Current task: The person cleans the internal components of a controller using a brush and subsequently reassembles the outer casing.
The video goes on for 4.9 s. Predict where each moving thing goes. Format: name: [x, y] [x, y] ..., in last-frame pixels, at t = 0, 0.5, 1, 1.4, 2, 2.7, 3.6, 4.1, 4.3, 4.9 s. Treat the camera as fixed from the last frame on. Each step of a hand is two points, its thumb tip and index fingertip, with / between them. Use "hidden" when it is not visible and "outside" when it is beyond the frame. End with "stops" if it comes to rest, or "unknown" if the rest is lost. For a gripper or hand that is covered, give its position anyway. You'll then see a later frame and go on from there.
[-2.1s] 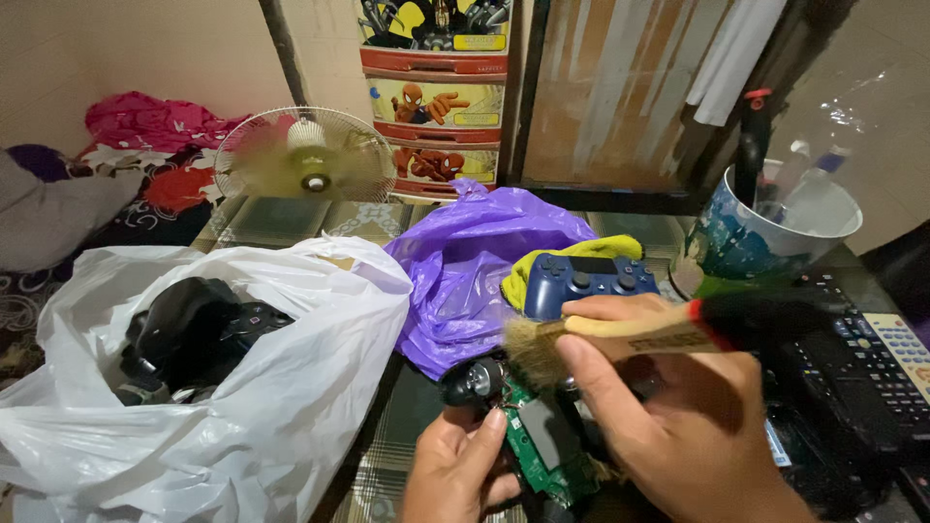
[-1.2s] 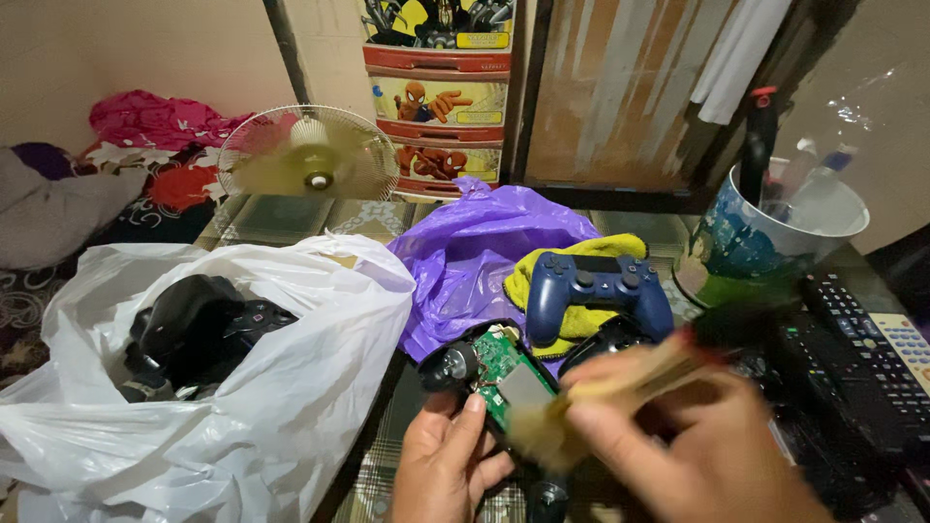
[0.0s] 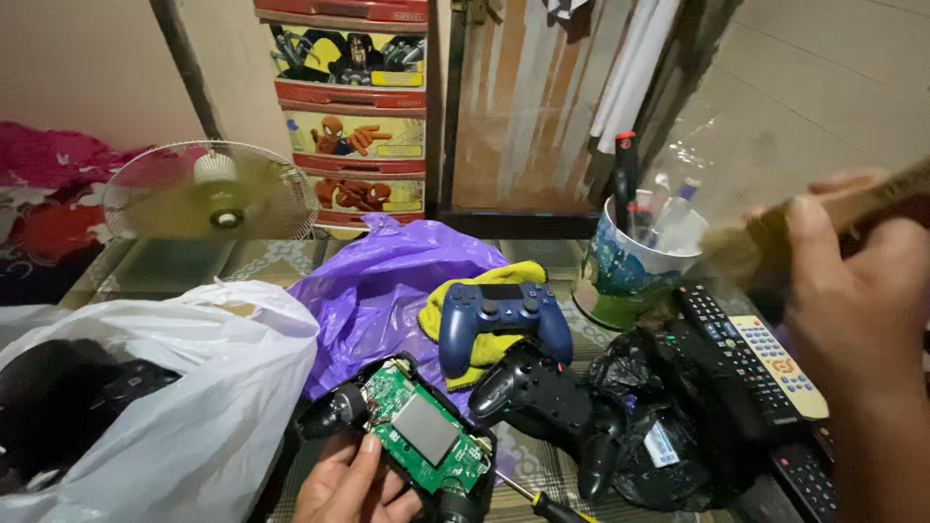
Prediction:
wooden-handled paintbrush: [828, 218] [768, 180] [700, 225] [693, 229] [680, 235] stops
opened black controller with green circuit board: [417, 431] [396, 428] [407, 429] [407, 430] [413, 439] [421, 443] [435, 461] stops
left hand: [370, 440]/[384, 400] [345, 434]/[374, 405] [361, 434]/[383, 398] [359, 433]/[383, 401] [377, 441]/[389, 400] [387, 446]/[402, 417] [434, 479]/[422, 413] stops
right hand: [803, 206]/[813, 189] [768, 212]/[792, 183] [716, 233]/[685, 228] [666, 259]/[643, 234] [507, 397]/[495, 371] [475, 433]/[460, 420] [476, 470]/[455, 460] stops

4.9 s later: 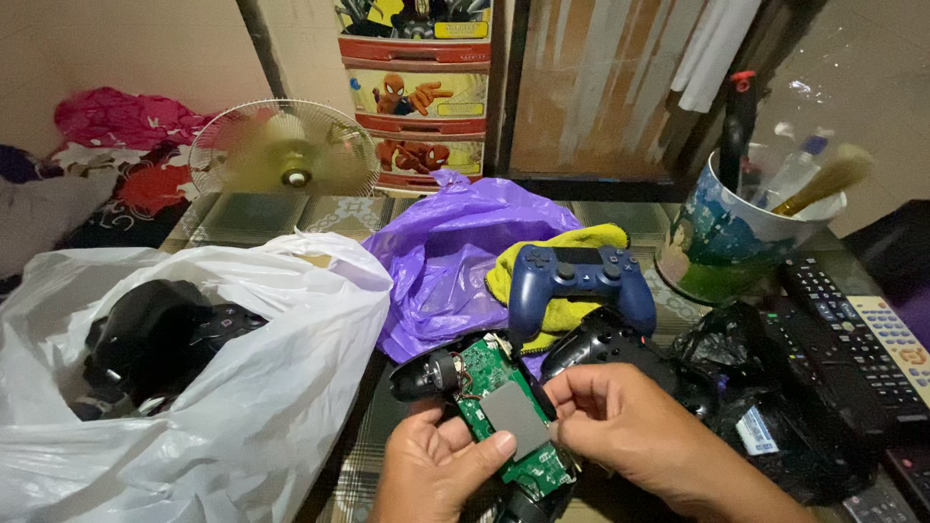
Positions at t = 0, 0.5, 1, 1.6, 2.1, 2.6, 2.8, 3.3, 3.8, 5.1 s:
opened black controller with green circuit board: [509, 421] [501, 411] [494, 405] [491, 399] [527, 399] [551, 458] [551, 457] [541, 439] [544, 437] [563, 492]
left hand: [507, 440]/[495, 379] [476, 411]/[477, 387] [466, 405]/[465, 376] [476, 421]/[463, 367] [475, 433]/[476, 388] [490, 437]/[525, 405] [486, 430]/[524, 420] [456, 417]/[495, 422] [463, 409]/[498, 412] [539, 506]/[530, 456]
right hand: [551, 431]/[527, 421] [588, 437]/[588, 401] [584, 482]/[587, 435] [559, 459]/[555, 412] [585, 426]/[568, 406] [612, 449]/[562, 428] [609, 447]/[564, 429] [633, 407]/[609, 415] [638, 474]/[625, 410] [588, 520]/[566, 471]

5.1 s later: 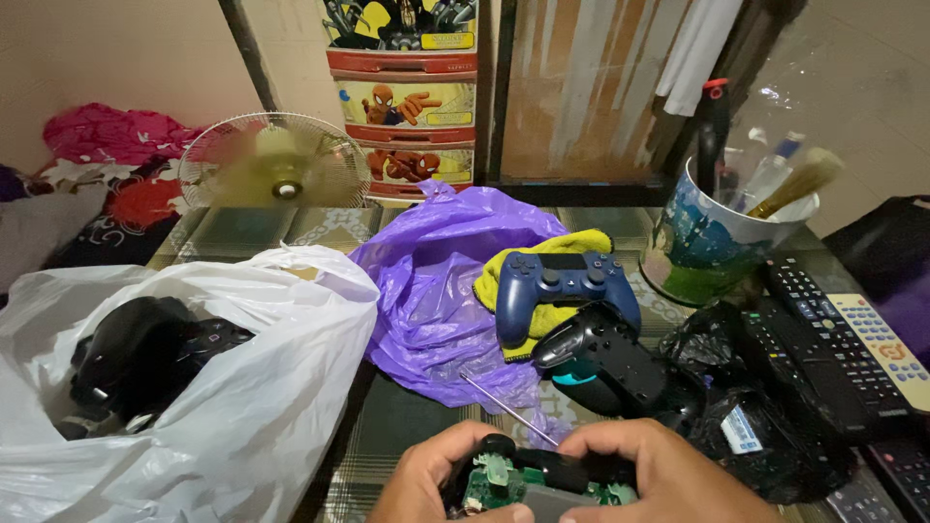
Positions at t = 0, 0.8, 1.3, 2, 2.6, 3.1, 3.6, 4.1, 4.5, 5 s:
opened black controller with green circuit board: [549, 497] [545, 495] [544, 492] [545, 492] [543, 490] [514, 444] [514, 434] [520, 437] [525, 435] [516, 427]
left hand: [524, 511]/[516, 462] [521, 509]/[514, 462] [519, 506]/[517, 457] [519, 506]/[517, 454] [516, 506]/[514, 455] [479, 434]/[488, 418] [452, 424]/[482, 414] [459, 423]/[489, 414] [466, 425]/[493, 409] [454, 410]/[482, 412]
right hand: outside/[553, 475] [557, 522]/[539, 474] [556, 519]/[541, 472] [552, 519]/[543, 482] [550, 515]/[543, 473] [573, 414]/[552, 400] [574, 412]/[548, 406] [579, 415]/[550, 408] [581, 410]/[554, 395] [595, 392]/[559, 393]

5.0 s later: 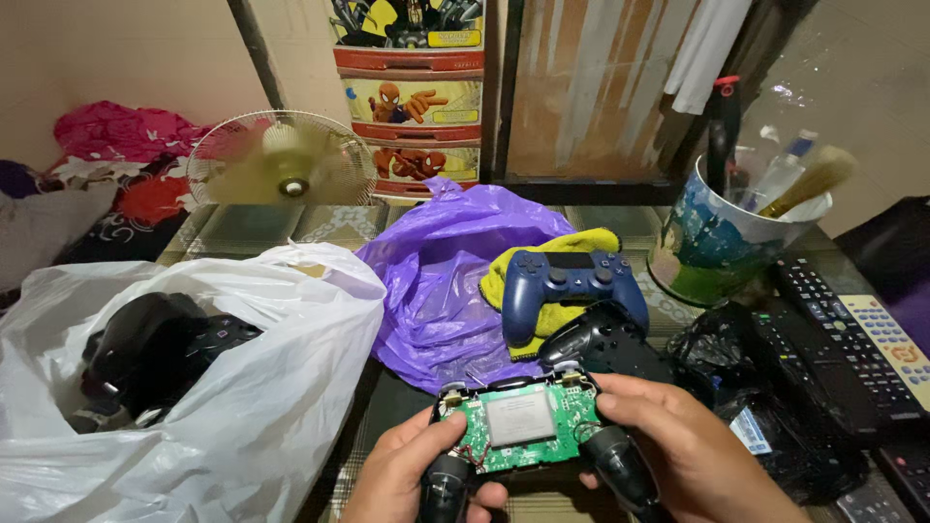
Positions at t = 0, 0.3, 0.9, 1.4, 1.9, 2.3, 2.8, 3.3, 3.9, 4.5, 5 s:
left hand: [459, 408]/[488, 411] [456, 408]/[486, 416] [448, 407]/[486, 419] [441, 400]/[486, 418] [444, 398]/[482, 420] [441, 407]/[479, 406] [448, 407]/[474, 387] [453, 410]/[476, 393] [433, 398]/[478, 407] [437, 401]/[477, 404] [437, 407]/[474, 397]
right hand: [602, 392]/[565, 392] [604, 399]/[562, 398] [607, 396]/[574, 400] [608, 393]/[578, 398] [602, 397]/[575, 399] [607, 402]/[567, 389] [618, 396]/[591, 391] [610, 395]/[576, 387] [605, 404]/[567, 370] stops

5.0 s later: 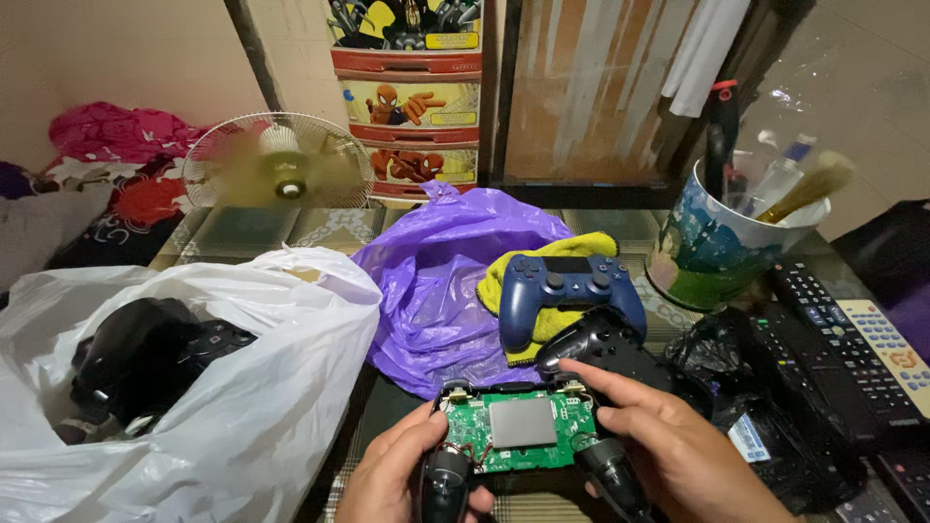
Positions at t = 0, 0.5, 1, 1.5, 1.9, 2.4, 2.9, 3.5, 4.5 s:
left hand: [433, 412]/[471, 401] [433, 413]/[471, 392] [411, 401]/[459, 402] [413, 409]/[456, 391] [412, 402]/[462, 399] [419, 403]/[470, 404] [441, 410]/[462, 385] [505, 461]/[486, 386] [497, 449]/[479, 394]
right hand: [602, 412]/[564, 377] [599, 405]/[574, 385] [599, 398]/[576, 398] [600, 402]/[574, 389] [599, 403]/[573, 391] [603, 401]/[573, 392] [600, 406]/[574, 388] [550, 449]/[551, 393] [583, 430]/[584, 407]

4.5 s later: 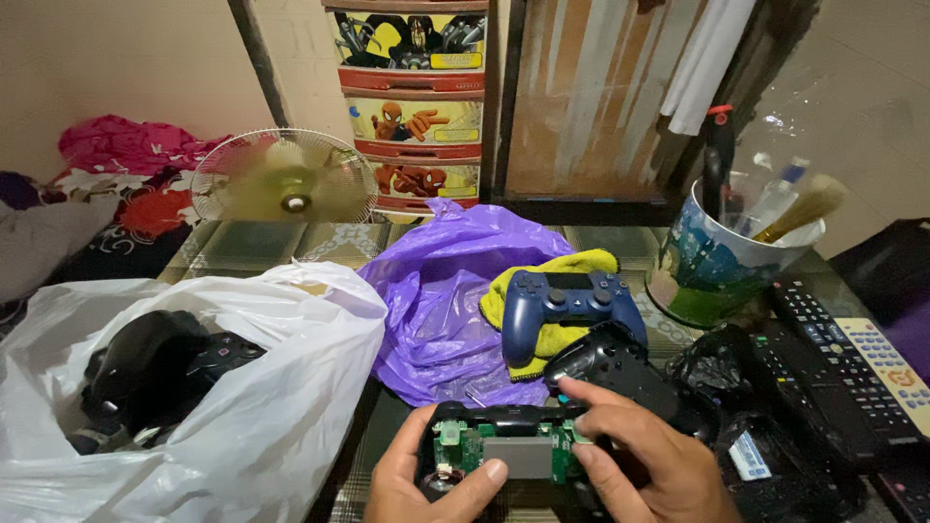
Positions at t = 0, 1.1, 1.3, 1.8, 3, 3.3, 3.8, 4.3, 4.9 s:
opened black controller with green circuit board: [516, 456] [514, 458] [504, 458] [493, 466] [506, 442] [514, 445] [517, 443] [524, 437] [532, 501]
left hand: [498, 465]/[480, 409] [507, 473]/[480, 419] [509, 474]/[480, 426] [513, 488]/[486, 429] [490, 453]/[474, 413] [476, 433]/[475, 413] [455, 433]/[476, 420] [423, 414]/[482, 416] [480, 451]/[532, 463]
right hand: [584, 447]/[584, 424] [520, 466]/[542, 432] [481, 481]/[488, 447] [485, 484]/[473, 457] [558, 439]/[549, 396] [559, 428]/[555, 407] [564, 422]/[560, 409] [572, 410]/[560, 420] [576, 459]/[543, 418]

